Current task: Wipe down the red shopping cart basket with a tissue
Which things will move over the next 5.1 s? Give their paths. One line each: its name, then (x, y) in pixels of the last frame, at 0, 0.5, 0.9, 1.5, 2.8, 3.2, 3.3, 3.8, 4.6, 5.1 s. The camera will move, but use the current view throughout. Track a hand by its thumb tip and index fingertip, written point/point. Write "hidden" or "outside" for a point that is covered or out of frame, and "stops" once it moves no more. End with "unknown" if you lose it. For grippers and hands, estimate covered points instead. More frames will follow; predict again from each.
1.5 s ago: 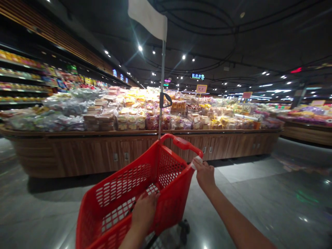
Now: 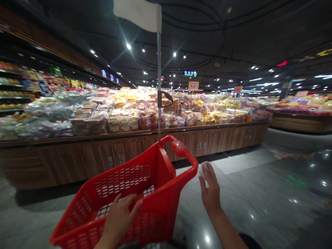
red shopping cart: (130, 199) (131, 197) (132, 198) (131, 195) (135, 191) (137, 191) (137, 191) (137, 188) stops
white tissue: (203, 173) (192, 177) (189, 179) (191, 164) (197, 170) (197, 176) (198, 175) (189, 168) (179, 173) (168, 171)
left hand: (142, 199)/(140, 198) (174, 179)/(171, 186) (175, 179)/(172, 186) (171, 187)/(167, 192) (168, 189)/(163, 193) (164, 192)/(161, 194) (163, 192)/(160, 195) (157, 196)/(157, 190) (177, 203)/(179, 191) (176, 202)/(178, 190)
right hand: (202, 177)/(201, 165) (193, 181)/(188, 176) (191, 180)/(186, 176) (195, 166)/(190, 172) (199, 179)/(196, 168) (198, 184)/(195, 173) (199, 184)/(195, 172) (195, 177)/(187, 168) (183, 174)/(175, 182) (172, 167)/(169, 176)

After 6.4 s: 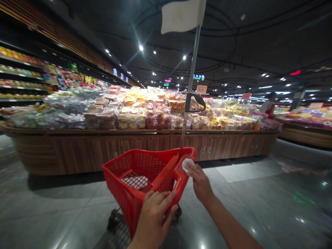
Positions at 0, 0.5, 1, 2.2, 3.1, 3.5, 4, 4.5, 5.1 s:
red shopping cart: (148, 181) (150, 180) (156, 176) (155, 177) (154, 179) stops
white tissue: (188, 165) (188, 158) (192, 172) (189, 173) (180, 161) (188, 163) (194, 161) (192, 162) (201, 165)
left hand: (175, 207)/(178, 194) (166, 207)/(169, 194) (167, 205)/(167, 192) (170, 190)/(167, 182) (160, 194)/(157, 187) (159, 195)/(157, 187) (152, 199)/(151, 190) (154, 198)/(153, 190) (156, 201)/(155, 189)
right hand: (193, 175)/(183, 167) (192, 165)/(183, 158) (186, 187)/(192, 172) (184, 184)/(191, 170) (179, 160)/(180, 167) (189, 165)/(184, 165) (198, 164)/(191, 163) (195, 165)/(190, 164) (200, 165)/(200, 163)

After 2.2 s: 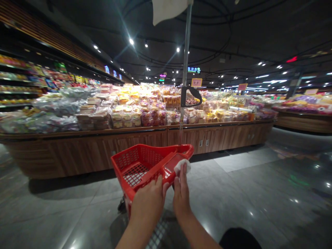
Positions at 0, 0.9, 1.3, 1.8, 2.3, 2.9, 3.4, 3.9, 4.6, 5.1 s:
red shopping cart: (148, 173) (147, 175) (148, 175) (147, 176) (146, 175) (146, 175) (146, 173) (144, 175) (139, 178) (142, 177)
white tissue: (182, 167) (174, 156) (181, 157) (188, 154) (186, 156) (195, 158) (190, 161) (189, 157) (181, 152) (182, 159)
left hand: (164, 184)/(161, 176) (154, 188)/(151, 182) (152, 190)/(150, 182) (146, 194)/(146, 186) (147, 193)/(147, 185) (149, 195)/(149, 184) (152, 194)/(151, 184) (153, 194)/(151, 185) (146, 197)/(144, 189) (148, 198)/(146, 190)
right hand: (178, 177)/(184, 164) (173, 155)/(174, 161) (182, 159)/(178, 159) (191, 158)/(185, 157) (188, 158)/(184, 158) (194, 158)/(194, 157) (189, 162)/(190, 161) (189, 155)/(189, 157) (183, 151)/(183, 153) (185, 160)/(181, 163)

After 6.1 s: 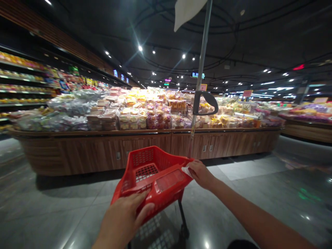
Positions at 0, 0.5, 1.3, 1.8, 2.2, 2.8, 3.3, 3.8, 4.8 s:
white tissue: (187, 171) (197, 165) (185, 182) (200, 163) (184, 175) (195, 176) (189, 182) (195, 182) (182, 177)
left hand: (151, 204)/(148, 192) (145, 202)/(146, 189) (181, 191)/(181, 178) (174, 193)/(174, 182) (174, 192)/(173, 182) (171, 194)/(172, 182) (186, 193)/(182, 185) (174, 203)/(171, 194) (164, 215)/(159, 205)
right hand: (189, 168)/(187, 171) (202, 164)/(200, 168) (186, 179)/(182, 180) (199, 165)/(192, 166) (189, 174)/(186, 179) (195, 177)/(189, 173) (191, 187)/(186, 176) (194, 185)/(191, 176) (183, 180)/(177, 172)

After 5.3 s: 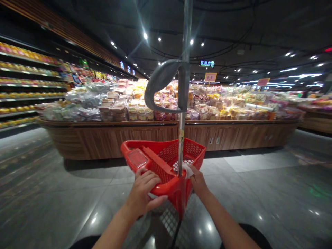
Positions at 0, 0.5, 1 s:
red shopping cart: (167, 169) (175, 169) (179, 168)
left hand: (165, 195)/(162, 185) (156, 187)/(161, 175) (159, 180)/(157, 179)
right hand: (190, 174)/(183, 164) (187, 176)/(180, 165) (184, 171)/(176, 167)

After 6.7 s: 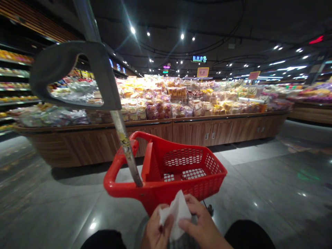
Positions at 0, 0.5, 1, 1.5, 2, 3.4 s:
white tissue: (175, 214) (176, 216) (182, 207) (180, 179) (174, 191) (195, 179)
left hand: (173, 216)/(176, 214) (174, 216)/(173, 210) (171, 233)/(175, 210) (144, 190)/(132, 173) (142, 180)/(135, 173) (139, 175)/(128, 165)
right hand: (179, 224)/(176, 217) (186, 220)/(178, 208) (200, 199)/(181, 200) (186, 189)/(178, 176) (177, 194)/(164, 179) (202, 184)/(192, 170)

